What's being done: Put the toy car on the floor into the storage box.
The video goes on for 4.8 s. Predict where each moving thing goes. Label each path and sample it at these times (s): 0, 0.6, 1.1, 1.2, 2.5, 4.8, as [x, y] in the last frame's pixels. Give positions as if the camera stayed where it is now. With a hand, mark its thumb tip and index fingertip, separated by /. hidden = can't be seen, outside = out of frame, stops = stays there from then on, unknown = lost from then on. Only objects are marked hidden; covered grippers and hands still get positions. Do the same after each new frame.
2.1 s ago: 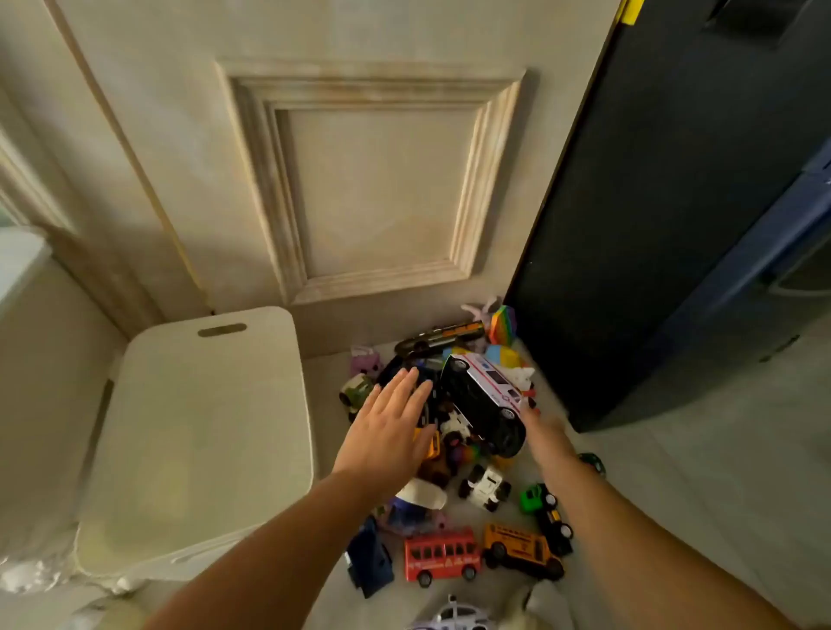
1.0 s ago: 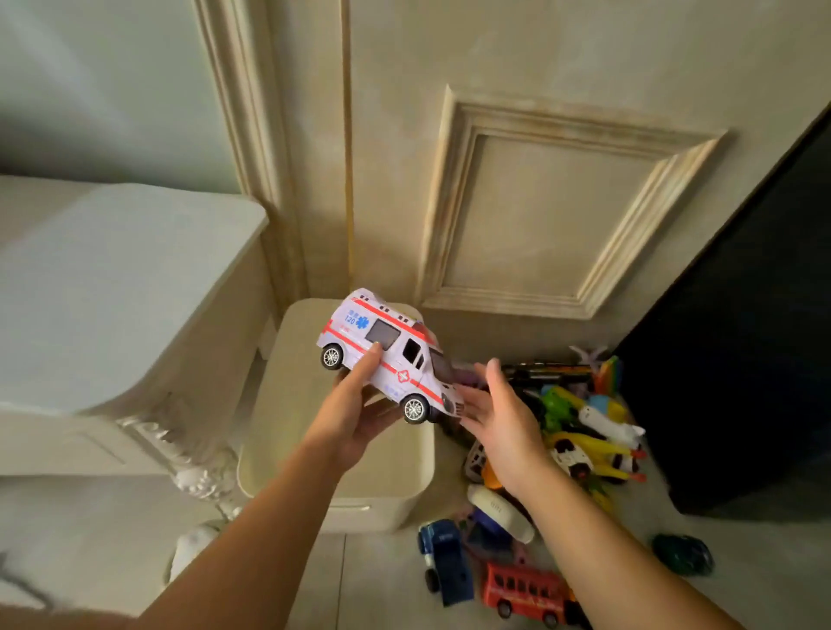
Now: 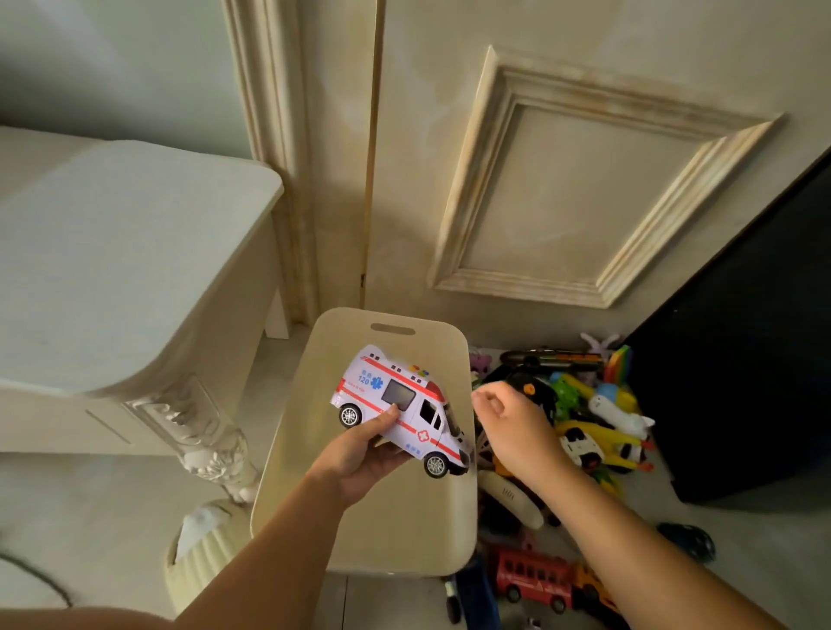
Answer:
large white toy ambulance: [403, 410] [381, 390] [384, 387] [392, 384] hidden [394, 389]
orange and black toy cargo truck: [534, 397] [534, 397] [534, 397] [534, 397] [392, 375] [368, 424]
left hand: [401, 415]/[407, 410] [373, 396]/[386, 390] [384, 379]/[389, 380] [407, 352]/[413, 351] [392, 378]/[412, 360] [504, 553]/[496, 543]
right hand: [459, 397]/[460, 389] [392, 390]/[384, 365] [427, 334]/[416, 315] [476, 321]/[477, 300] [407, 362]/[415, 345] [550, 571]/[534, 536]

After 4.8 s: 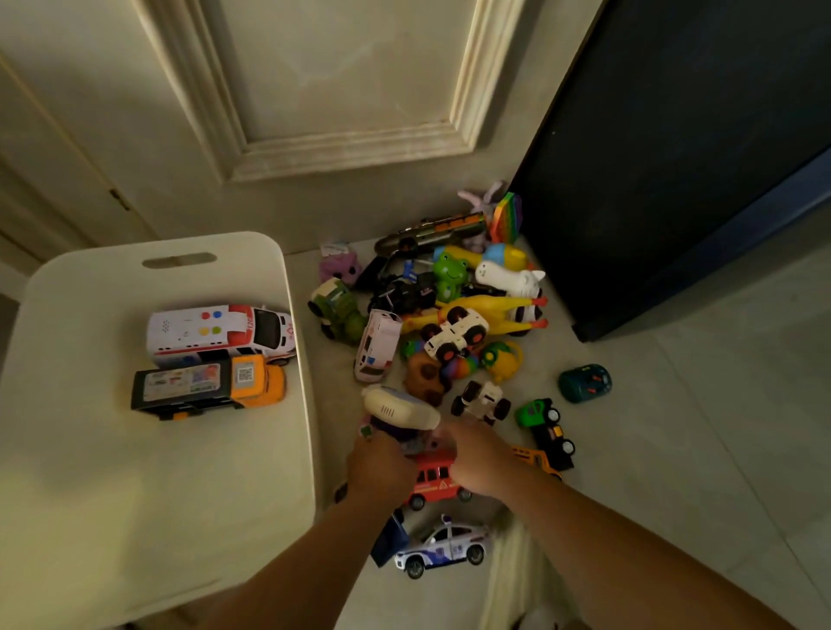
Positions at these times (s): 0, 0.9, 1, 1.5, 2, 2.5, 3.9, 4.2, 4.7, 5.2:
red toy bus: [435, 478] [434, 437] [441, 432] [302, 285] outside [195, 460] [250, 455] stops
yellow toy school bus: [535, 464] [500, 460] [498, 460] [417, 387] [177, 392] [237, 466] [279, 453] stops
small white toy ambulance: [378, 346] [378, 346] [378, 346] [378, 346] [378, 346] [378, 346] [378, 346] [380, 325] [366, 318] [390, 369]
left hand: [405, 465]/[398, 457] [433, 463]/[413, 439] [446, 464]/[423, 435] [314, 340]/[299, 300] outside [223, 476]/[179, 473] [351, 390]/[371, 360] [347, 344]/[343, 304] [390, 316]/[336, 287] [416, 335]/[410, 327]
right hand: [452, 468]/[433, 437] [510, 467]/[491, 421] [507, 464]/[488, 424] [400, 350]/[393, 335] [190, 336]/[164, 349] [223, 430]/[226, 430] [463, 385]/[453, 365] [357, 350]/[351, 337] [376, 330]/[373, 332] [530, 389]/[554, 378]

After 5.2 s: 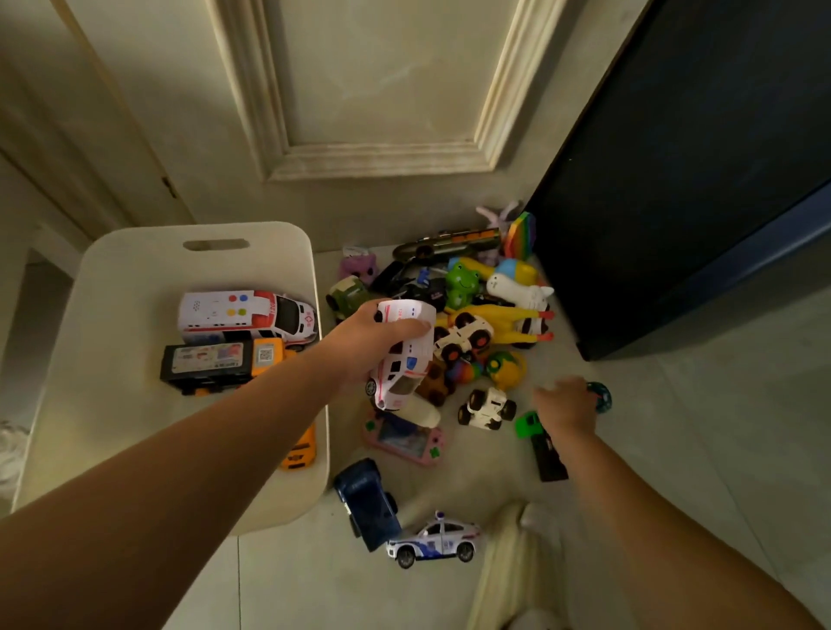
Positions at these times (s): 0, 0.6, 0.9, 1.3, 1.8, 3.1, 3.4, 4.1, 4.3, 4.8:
small white toy ambulance: [403, 353] [388, 350] [270, 345] [103, 425] [213, 435] [207, 427] stops
green and black toy truck: [543, 444] [534, 378] [374, 308] [192, 374] [267, 376] [179, 413] [176, 414] [168, 417] stops
blue toy dump truck: [367, 503] [367, 503] [367, 503] [367, 503] [367, 503] [367, 503] [367, 503] [367, 503] [377, 520] [380, 509]
white toy police car: [434, 540] [434, 540] [434, 540] [434, 540] [434, 540] [434, 540] [434, 540] [434, 540] [418, 538] [438, 519]
left hand: [428, 328]/[422, 321] [398, 318]/[394, 307] [272, 299]/[310, 316] [147, 375]/[152, 395] [230, 397]/[218, 411] [160, 408]/[169, 409] [156, 383]/[171, 377] [394, 518]/[414, 483] [363, 530]/[391, 474] [372, 501]/[379, 480]
right hand: [531, 397]/[555, 389] [534, 371]/[539, 354] [379, 292]/[363, 294] [150, 375]/[182, 362] [239, 366]/[260, 373] [170, 439]/[163, 425] [183, 403]/[155, 390] [438, 508]/[423, 484] [432, 553]/[414, 495] [452, 533]/[446, 492]

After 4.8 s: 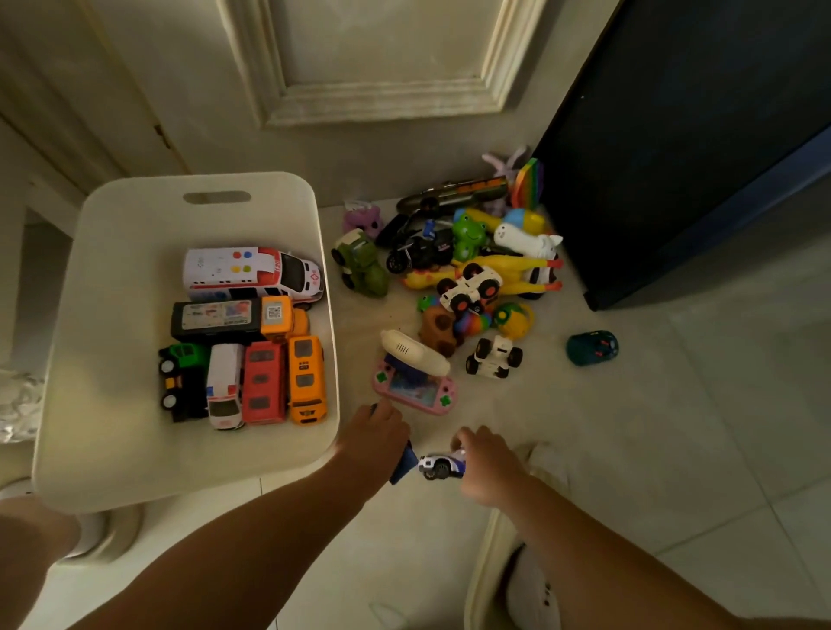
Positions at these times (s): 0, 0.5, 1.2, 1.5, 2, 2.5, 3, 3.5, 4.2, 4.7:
blue toy dump truck: [396, 452] [443, 415] [125, 364] [171, 428] [208, 446] [188, 430] [199, 445] [213, 453] [220, 453] [220, 453]
white toy police car: [449, 464] [492, 351] [315, 292] [279, 382] [292, 427] [301, 428] [275, 446] [275, 443] [293, 437] [293, 437]
left hand: [387, 445]/[393, 427] [439, 442]/[423, 383] [148, 395]/[187, 331] [197, 462]/[202, 418] [198, 454]/[207, 416] [161, 429]/[190, 382] [189, 455]/[204, 415] [191, 443]/[200, 423] [358, 238]/[364, 237] [425, 302]/[429, 269]
right hand: [465, 473]/[458, 437] [482, 353]/[471, 356] [262, 307]/[252, 310] [223, 412]/[243, 398] [288, 447]/[271, 395] [289, 420]/[274, 397] [265, 438]/[269, 411] [280, 424]/[282, 403] [418, 259]/[410, 246] [458, 289]/[494, 289]

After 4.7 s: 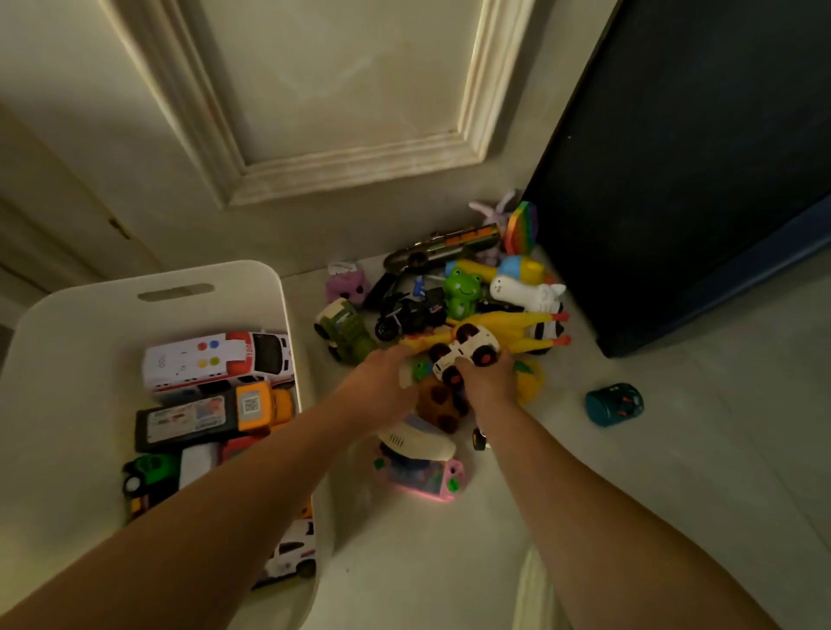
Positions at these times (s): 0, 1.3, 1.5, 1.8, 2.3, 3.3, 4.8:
red and white big-wheeled toy truck: [464, 353] [359, 267] [255, 232] [154, 313] [169, 425] [213, 437] [160, 499]
yellow and white big-wheeled toy truck: [482, 438] [468, 316] [346, 298] [194, 403] [213, 420] [267, 382] [266, 380]
left hand: [417, 386]/[419, 344] [324, 254]/[360, 298] [197, 235]/[256, 273] [87, 332]/[154, 351] [109, 435]/[156, 455] [154, 449]/[193, 459] [63, 475]/[122, 481]
right hand: [455, 357]/[495, 350] [491, 291]/[475, 298] [371, 284]/[356, 282] [187, 389]/[194, 347] [185, 442]/[253, 370] [275, 414]/[270, 390] [128, 526]/[97, 487]

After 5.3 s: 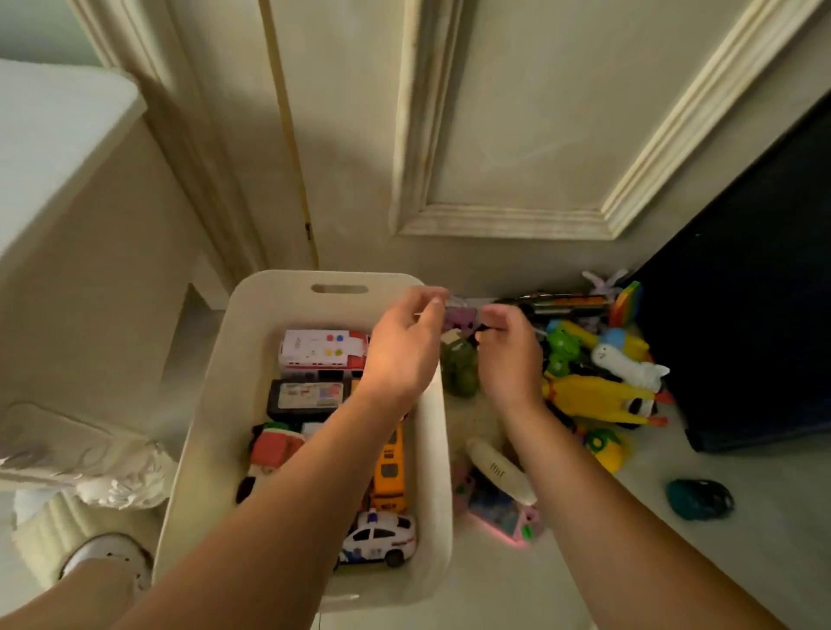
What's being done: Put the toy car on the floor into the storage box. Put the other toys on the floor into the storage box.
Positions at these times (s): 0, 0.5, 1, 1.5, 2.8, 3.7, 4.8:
olive green toy mixer truck: [458, 362] [453, 350] [475, 256] [445, 245] [346, 457] [323, 432] [323, 432]
black toy motorcycle: [516, 356] [516, 356] [516, 356] [500, 361] [379, 435] [398, 497] [398, 497]
white and blue handheld game toy: [500, 472] [500, 472] [500, 472] [500, 472] [500, 472] [500, 472] [506, 405]
left hand: [438, 298]/[451, 290] [470, 283]/[479, 257] [493, 260]/[467, 225] [448, 231]/[457, 243] [318, 449]/[322, 395] [461, 394]/[489, 368] [557, 388]/[524, 370]
right hand: [492, 337]/[483, 317] [451, 351]/[457, 322] [502, 229]/[489, 235] [485, 370]/[500, 344] [389, 466]/[392, 412] [555, 394]/[538, 371] [543, 433]/[532, 435]

